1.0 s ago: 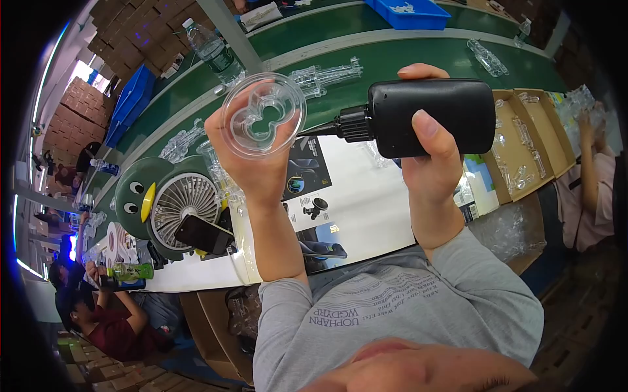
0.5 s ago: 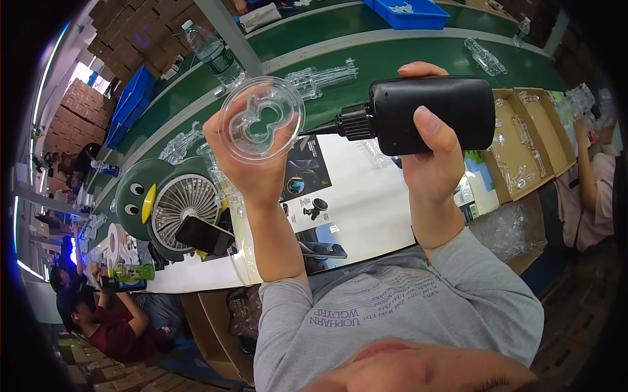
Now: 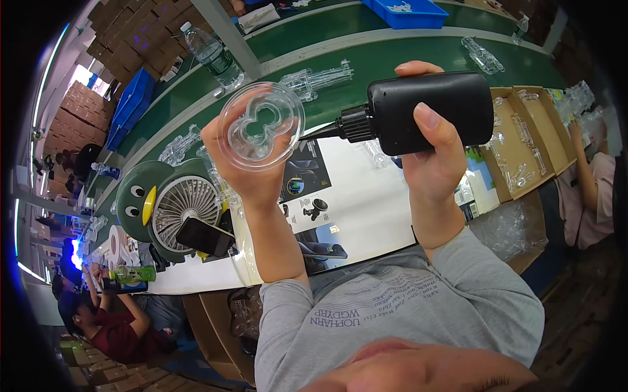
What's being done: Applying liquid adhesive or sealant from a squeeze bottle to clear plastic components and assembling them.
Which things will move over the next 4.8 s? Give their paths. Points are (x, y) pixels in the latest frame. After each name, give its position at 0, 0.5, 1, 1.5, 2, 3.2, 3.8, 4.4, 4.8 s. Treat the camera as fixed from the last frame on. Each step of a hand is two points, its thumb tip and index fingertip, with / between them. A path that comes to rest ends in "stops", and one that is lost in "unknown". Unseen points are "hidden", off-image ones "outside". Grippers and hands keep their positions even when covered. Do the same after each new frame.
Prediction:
clear plastic component with round rim: (261, 126) (263, 130) (267, 131) (269, 135) (270, 145) (267, 148) (270, 141) stops
black squeeze bottle: (417, 114) (423, 110) (427, 106) stops
left hand: (302, 117)/(241, 104) (303, 121)/(243, 105) (305, 124)/(246, 105) (305, 130)/(257, 104) (306, 142)/(260, 112) (312, 151)/(250, 113) (313, 149)/(248, 110) (316, 149)/(249, 109) (300, 153)/(254, 102)
right hand: (420, 112)/(408, 69) (429, 106)/(412, 65) (434, 101)/(420, 63) unknown

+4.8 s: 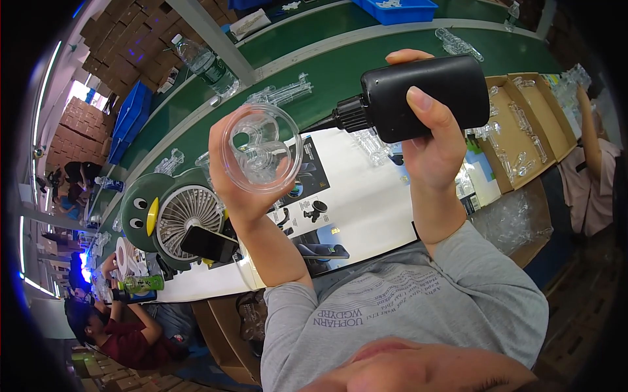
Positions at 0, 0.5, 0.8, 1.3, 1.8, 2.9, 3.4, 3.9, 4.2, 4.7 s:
clear plastic component with round rim: (261, 149) (260, 157) (261, 155) (260, 154) (261, 153) (263, 153) (267, 156) (199, 146) (185, 151) (238, 127)
black squeeze bottle: (411, 101) (411, 101) (411, 101) (411, 101) (413, 100) (414, 100) (413, 100) (343, 93) (300, 143) hidden
left hand: (291, 158)/(241, 113) (296, 144)/(250, 120) (288, 140)/(253, 115) (292, 147)/(241, 124) (290, 160)/(242, 128) (253, 161)/(234, 120) (255, 163)/(241, 119) (195, 159)/(177, 129) (176, 161)/(165, 133) (234, 139)/(210, 116)

